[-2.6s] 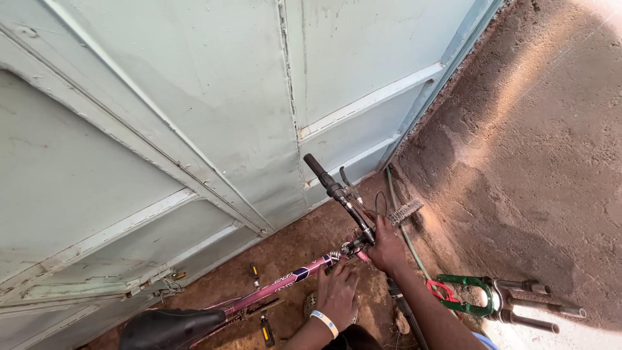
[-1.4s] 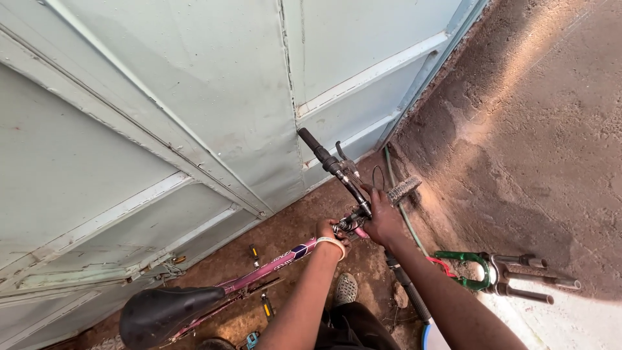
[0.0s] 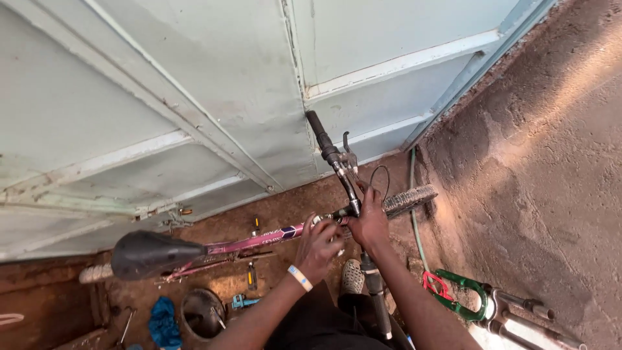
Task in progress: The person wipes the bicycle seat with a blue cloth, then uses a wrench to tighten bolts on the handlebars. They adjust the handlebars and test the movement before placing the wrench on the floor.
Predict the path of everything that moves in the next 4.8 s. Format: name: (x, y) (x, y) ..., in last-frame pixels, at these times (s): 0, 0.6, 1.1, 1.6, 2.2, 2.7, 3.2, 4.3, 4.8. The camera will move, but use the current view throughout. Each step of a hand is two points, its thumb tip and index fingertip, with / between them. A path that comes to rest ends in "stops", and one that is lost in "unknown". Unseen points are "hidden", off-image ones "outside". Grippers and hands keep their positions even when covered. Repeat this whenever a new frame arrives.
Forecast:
pink bicycle: (290, 231) (287, 240) (282, 241) (280, 245) (283, 246) (284, 246) (283, 249) (293, 237) (311, 237)
folding hex wrench tool: (318, 222) (317, 227) (322, 226) (315, 231) (317, 233) (319, 235) (323, 232) (322, 245) (300, 231)
left hand: (333, 245)/(338, 245) (316, 225)/(338, 230) (323, 219)/(326, 224) (311, 223)/(311, 224) (346, 234)/(353, 225) (335, 272)/(340, 264) (335, 241)/(317, 227) (329, 236)/(332, 232) (314, 235)/(307, 240)
right hand: (346, 221)/(357, 186) (343, 227)/(357, 190) (340, 230)/(356, 193) (344, 233)/(357, 196) (351, 233)/(357, 193) (358, 235)/(358, 199) (353, 234)/(356, 197) (350, 264)/(381, 248) (352, 277)/(389, 267)

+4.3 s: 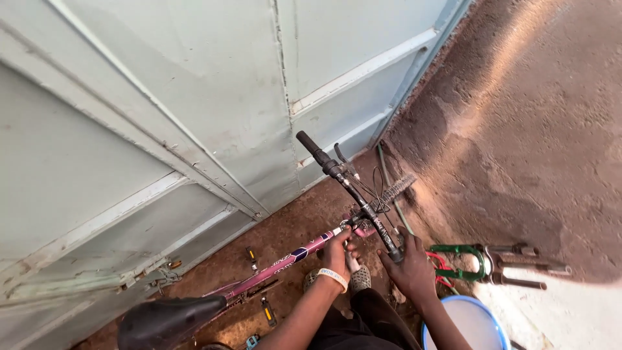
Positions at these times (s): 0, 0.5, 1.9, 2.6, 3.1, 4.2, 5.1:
pink bicycle: (316, 244) (332, 240) (348, 224) (329, 229) (341, 230) (342, 234) (345, 236)
folding hex wrench tool: (346, 243) (320, 237) (303, 151) (305, 127) (311, 129) (307, 147) (307, 152)
left hand: (350, 233)/(351, 228) (335, 236)/(329, 244) (326, 150)/(310, 157) (323, 138)/(309, 136) (334, 148)/(314, 133) (320, 152)/(308, 153) (319, 158)/(311, 156)
right hand: (379, 251)/(399, 229) (384, 263)/(411, 244) (407, 228)/(406, 232) (395, 291)/(416, 288) (404, 302)/(411, 301) (414, 294)/(420, 294) (414, 297)/(423, 294)

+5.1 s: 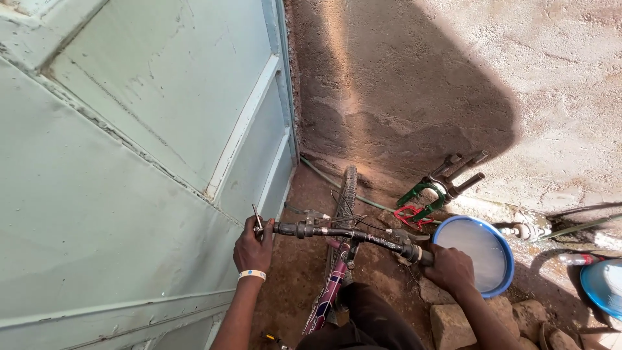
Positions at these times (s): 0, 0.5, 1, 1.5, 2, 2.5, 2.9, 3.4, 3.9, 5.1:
pink bicycle: (340, 264) (341, 262) (341, 261) (341, 261) (344, 262) (344, 259) (345, 259) (341, 258) (337, 249) (338, 249)
folding hex wrench tool: (258, 224) (255, 232) (248, 224) (259, 209) (258, 208) (260, 206) (262, 202) (251, 227) hidden (306, 246)
left hand: (272, 221)/(263, 223) (269, 228)/(261, 230) (261, 223)/(258, 227) (269, 210)/(266, 212) (267, 209)/(266, 213) (267, 206)/(265, 209) (271, 201)/(266, 203) (259, 214)/(264, 224) (332, 239)/(323, 248) (327, 241)/(331, 226)
right hand: (424, 266)/(428, 257) (426, 260)/(428, 251) (423, 261)/(422, 247) (424, 271)/(424, 262) (426, 270)/(425, 258) (425, 272)/(426, 263) (423, 275)/(427, 266) (423, 272)/(426, 266) (417, 269)/(414, 256) (418, 270)/(418, 259)

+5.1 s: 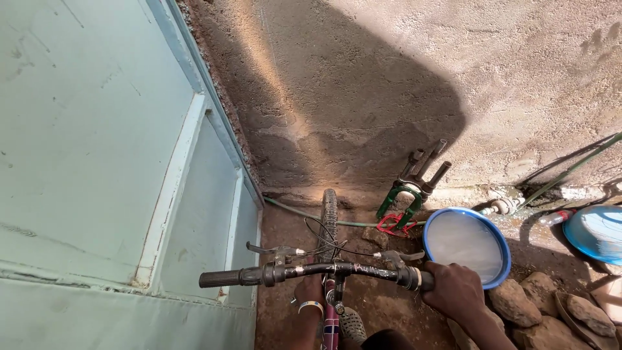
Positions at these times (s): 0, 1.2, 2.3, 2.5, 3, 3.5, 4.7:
pink bicycle: (330, 296) (329, 299) (342, 318) (340, 320) (338, 313) (339, 316) (342, 319)
folding hex wrench tool: (294, 300) (292, 309) (224, 297) (238, 275) (226, 262) (235, 264) (235, 266)
left hand: (316, 287)/(316, 267) (313, 285)/(318, 285) (242, 290)/(223, 303) (246, 268)/(231, 281) (231, 257)/(224, 271) (240, 265)/(233, 275) (242, 260)/(232, 273)
right hand: (430, 293)/(425, 278) (427, 296)/(426, 279) (431, 291)/(427, 275) (433, 290)/(425, 271) (431, 281)/(422, 267) (429, 281)/(424, 267) (431, 286)/(435, 253)

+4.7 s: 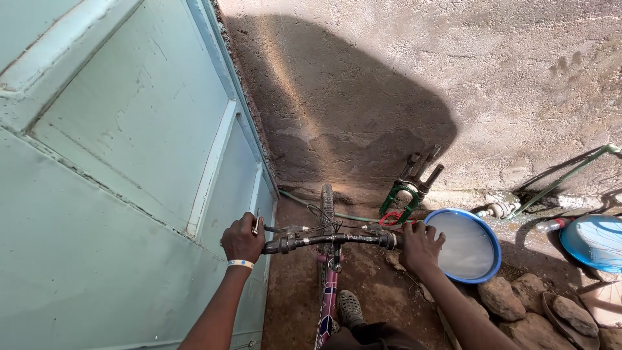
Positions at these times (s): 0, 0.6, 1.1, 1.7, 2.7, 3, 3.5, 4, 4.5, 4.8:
pink bicycle: (330, 270) (324, 251) (322, 267) (320, 264) (329, 261) stops
folding hex wrench tool: (256, 224) (334, 260) (341, 272) (334, 265) (344, 268) (337, 271) (335, 273) (339, 275) (350, 281) (351, 278)
left hand: (260, 220)/(254, 228) (333, 264)/(340, 266) (290, 234)/(283, 225) (291, 238)/(282, 235) (302, 246)/(280, 241) (296, 246)/(275, 245) (298, 247)/(267, 250) (301, 244)/(277, 245) (305, 243)/(279, 245) (307, 244)/(282, 243)
right hand: (403, 255)/(408, 230) (330, 280)/(327, 262) (343, 269)/(349, 284) (337, 273)/(335, 255) (341, 275)/(350, 284) (325, 274)/(346, 288) (326, 273)/(341, 289) (338, 264)/(345, 283) (344, 278)/(357, 295) (345, 273)/(359, 289)

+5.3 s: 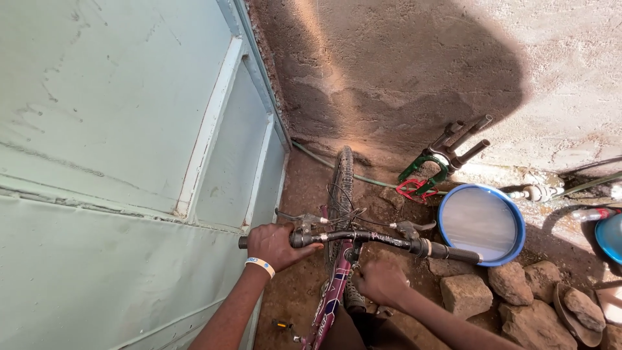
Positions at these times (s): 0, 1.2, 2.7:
folding hex wrench tool: (360, 271) (364, 285) (354, 282)
left hand: (320, 246)/(289, 239) (285, 251)/(281, 236) (276, 248)/(274, 232)
right hand: (354, 275)/(371, 288) (359, 297)/(379, 291) (338, 286)/(366, 293)

